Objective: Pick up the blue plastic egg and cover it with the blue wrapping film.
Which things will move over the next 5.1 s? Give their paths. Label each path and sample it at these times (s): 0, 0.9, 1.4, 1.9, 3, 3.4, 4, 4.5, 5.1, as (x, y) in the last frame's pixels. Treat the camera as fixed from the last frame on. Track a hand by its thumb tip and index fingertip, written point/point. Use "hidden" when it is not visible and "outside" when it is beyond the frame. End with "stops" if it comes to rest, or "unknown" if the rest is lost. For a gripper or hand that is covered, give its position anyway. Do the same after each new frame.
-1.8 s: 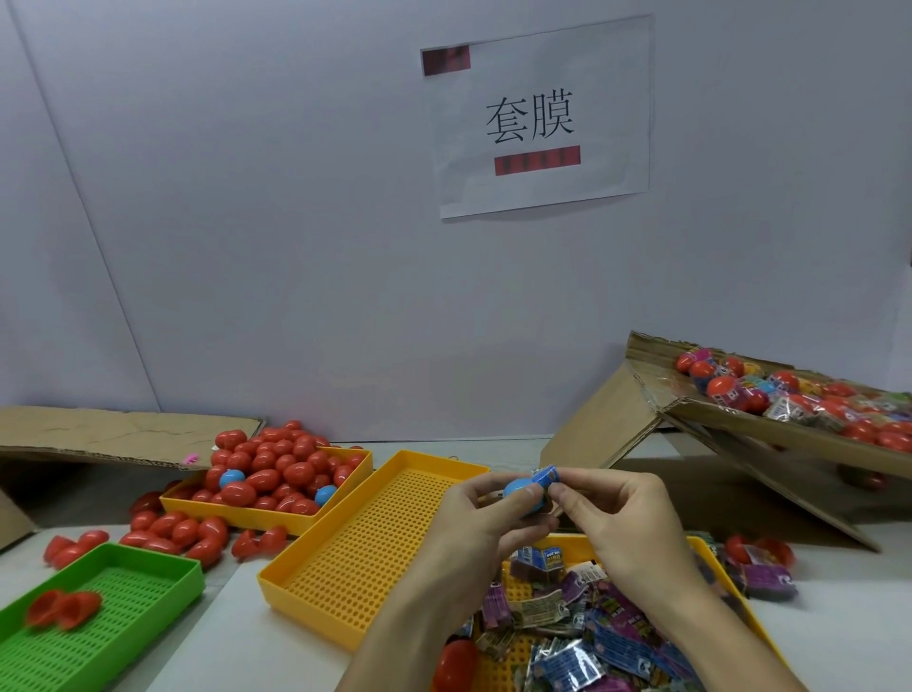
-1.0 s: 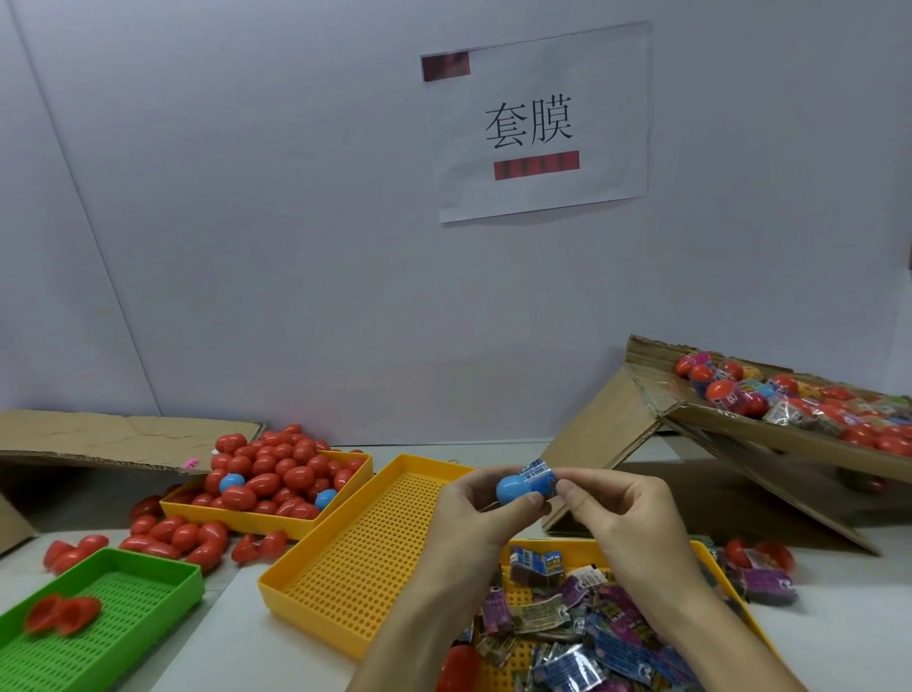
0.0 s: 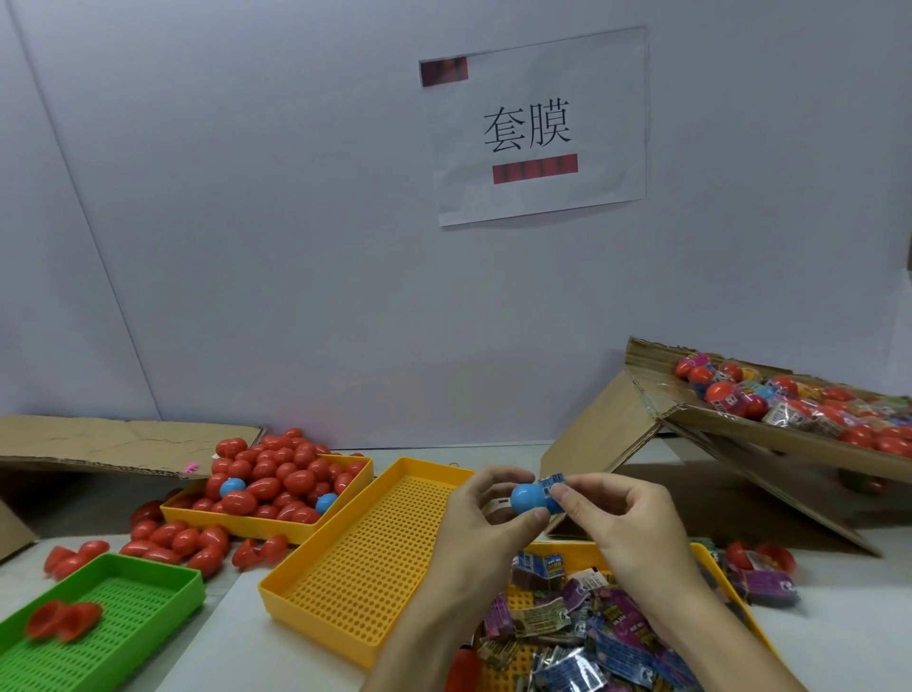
left hand: (552, 511)/(540, 479) (556, 516)/(545, 480) (533, 484)/(538, 480) (529, 484)/(531, 480) (545, 485)/(537, 476) (548, 486)/(539, 473) (542, 486)/(538, 480) (565, 511)/(547, 482) (562, 508)/(550, 490)
right hand: (556, 486)/(556, 480) (559, 484)/(550, 481) (547, 492)/(543, 477) (517, 509)/(541, 465) (521, 515)/(532, 462) (518, 519)/(530, 463) (529, 512)/(539, 474) (559, 482)/(550, 487) (552, 488)/(546, 490)

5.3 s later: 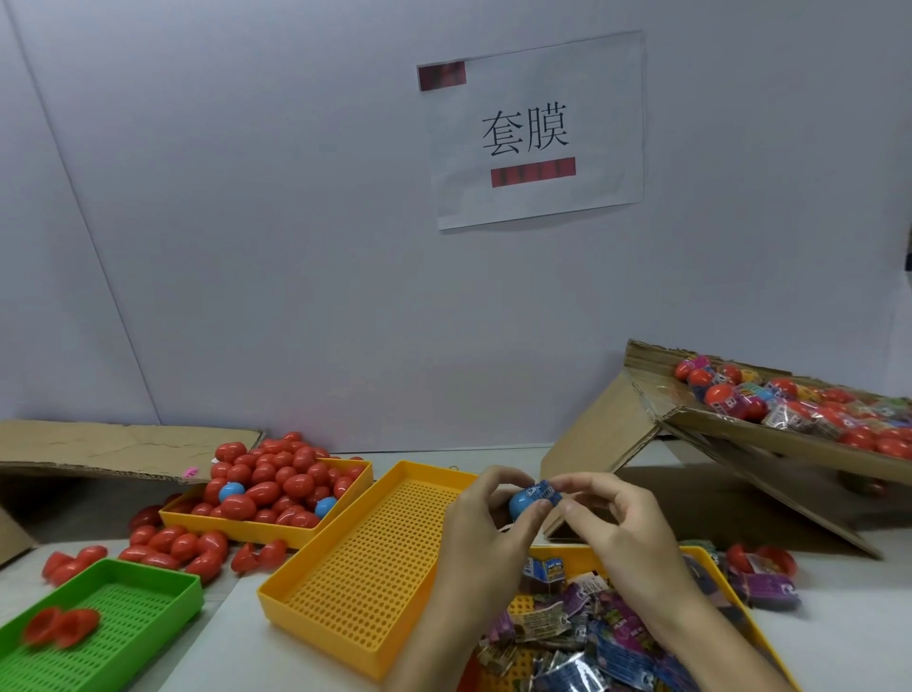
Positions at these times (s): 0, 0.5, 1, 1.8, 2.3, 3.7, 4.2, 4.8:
left hand: (551, 499)/(544, 486) (553, 495)/(542, 485) (550, 496)/(537, 490) (552, 495)/(548, 491) (551, 500)/(546, 508) (526, 480)/(557, 494) (539, 487)/(551, 492) (517, 485)/(553, 505)
right hand: (556, 497)/(546, 482) (518, 517)/(545, 471) (521, 521)/(542, 474) (520, 527)/(535, 482) (527, 530)/(532, 483) (525, 516)/(531, 462) (520, 521)/(523, 469) (520, 521)/(525, 466)

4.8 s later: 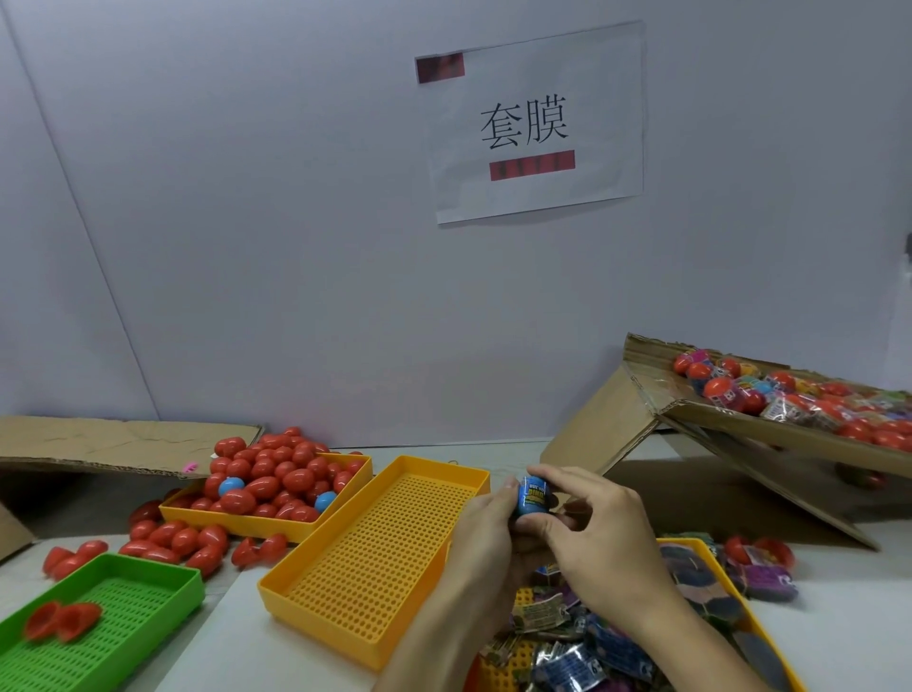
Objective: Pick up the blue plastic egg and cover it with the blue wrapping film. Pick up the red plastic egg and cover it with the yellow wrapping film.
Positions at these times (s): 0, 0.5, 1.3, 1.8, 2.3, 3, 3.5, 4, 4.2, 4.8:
blue plastic egg: (532, 497) (537, 496) (531, 495) (533, 478) (539, 478) (526, 479) (515, 448) (672, 356) (682, 367) (682, 367)
blue wrapping film: (533, 494) (537, 494) (531, 493) (534, 474) (541, 477) (528, 475) (518, 448) (675, 353) (686, 364) (686, 364)
left hand: (516, 479)/(552, 499) (522, 473)/(553, 490) (511, 476)/(548, 497) (520, 463)/(555, 483) (538, 465)/(536, 470) (510, 461)/(549, 482) (520, 425)/(514, 444) (653, 308)/(641, 340) (606, 342)/(610, 364) (366, 437)/(361, 434)
right hand: (519, 514)/(524, 460) (525, 511)/(525, 461) (514, 514)/(520, 455) (534, 492)/(530, 451) (542, 504)/(529, 455) (538, 489)/(533, 461) (561, 478)/(548, 464) (562, 490)/(549, 476) (559, 494)/(540, 482) (545, 512)/(520, 511)

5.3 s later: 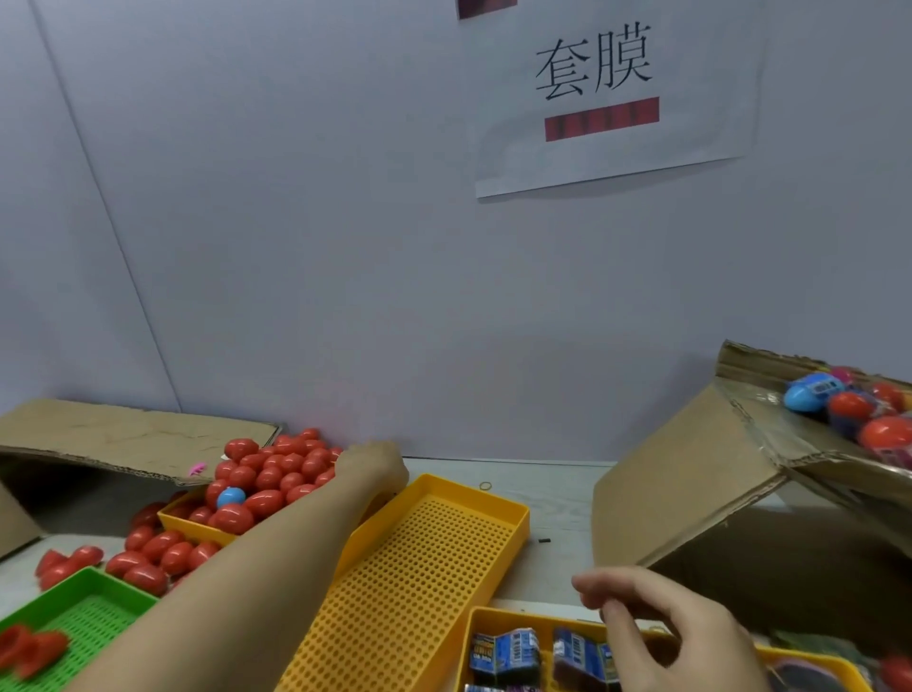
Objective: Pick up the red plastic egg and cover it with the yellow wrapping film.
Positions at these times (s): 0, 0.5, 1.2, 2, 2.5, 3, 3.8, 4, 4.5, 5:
red plastic egg: hidden hidden hidden (551, 585) (605, 551) (587, 547) (566, 567) (530, 543) (529, 536) (528, 532)
left hand: (391, 467)/(387, 464) (389, 465)/(387, 449) (548, 405)/(562, 442) (532, 521)/(588, 597) (609, 540)/(635, 611) (582, 526)/(607, 568) (556, 537)/(603, 578) (532, 515)/(548, 544) (555, 530)/(528, 508) (558, 527)/(534, 512)
right hand: (592, 599)/(566, 598) (591, 604)/(564, 606) (635, 578)/(603, 558) (559, 595)/(543, 564) (623, 554)/(560, 539) (604, 563)/(566, 521) (602, 561)/(579, 541) (604, 601)/(580, 603) outside outside

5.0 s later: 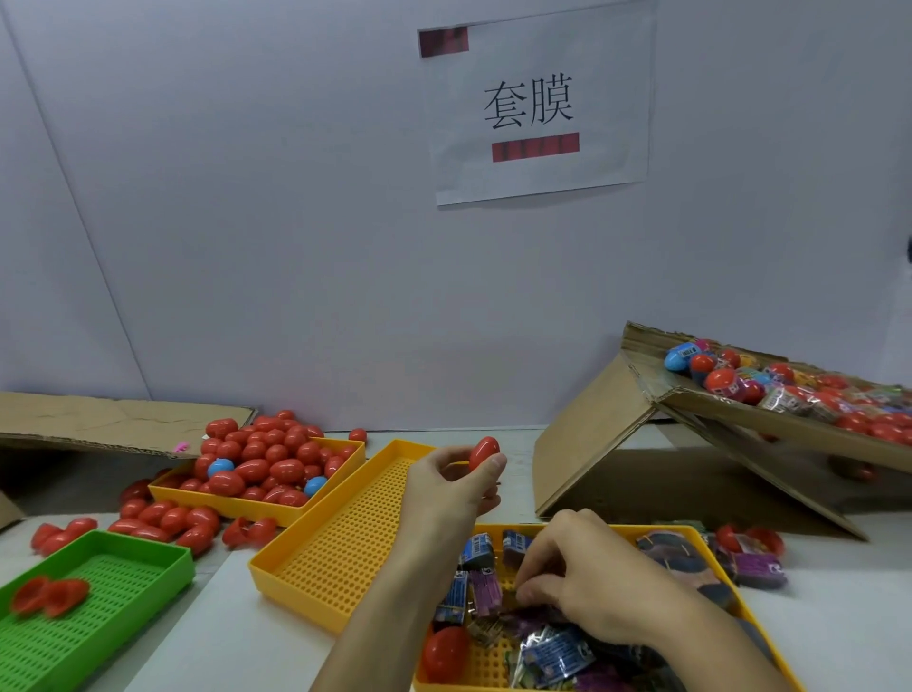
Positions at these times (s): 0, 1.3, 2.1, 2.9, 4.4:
red plastic egg: (483, 457) (487, 527) (489, 488) (487, 488) (480, 479)
yellow wrapping film: hidden (561, 481) (547, 489) (534, 493) (533, 477)
left hand: (504, 450)/(487, 443) (526, 562)/(510, 547) (554, 483)/(541, 496) (527, 486)/(528, 503) (539, 475)/(535, 485)
right hand: (505, 579)/(500, 581) (558, 469)/(556, 470) (541, 478)/(542, 469) (532, 487)/(529, 480) (544, 474)/(549, 463)

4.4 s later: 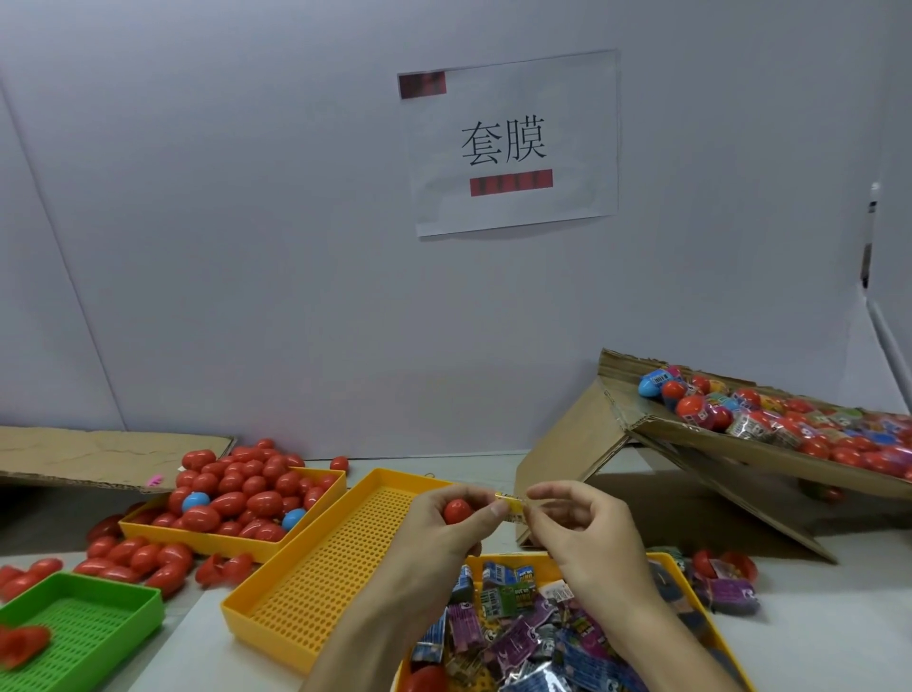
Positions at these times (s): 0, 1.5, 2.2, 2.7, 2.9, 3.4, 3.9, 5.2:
red plastic egg: (457, 512) (453, 510) (470, 519) (472, 521) (463, 517) (456, 509) (463, 515) (488, 497)
yellow wrapping film: (510, 508) (506, 527) (507, 519) (513, 532) (504, 532) (500, 525) (503, 519) (544, 491)
left hand: (515, 507)/(511, 517) (507, 502)/(511, 520) (513, 515)/(516, 504) (510, 528)/(519, 513) (492, 524)/(507, 507) (486, 504)/(499, 502) (503, 508)/(507, 513) (478, 481)/(499, 490)
right hand: (521, 504)/(527, 492) (512, 534)/(506, 478) (510, 524)/(512, 474) (517, 507)/(516, 477) (511, 512)/(510, 494) (506, 524)/(499, 533) (510, 521)/(501, 516) (547, 493)/(539, 486)

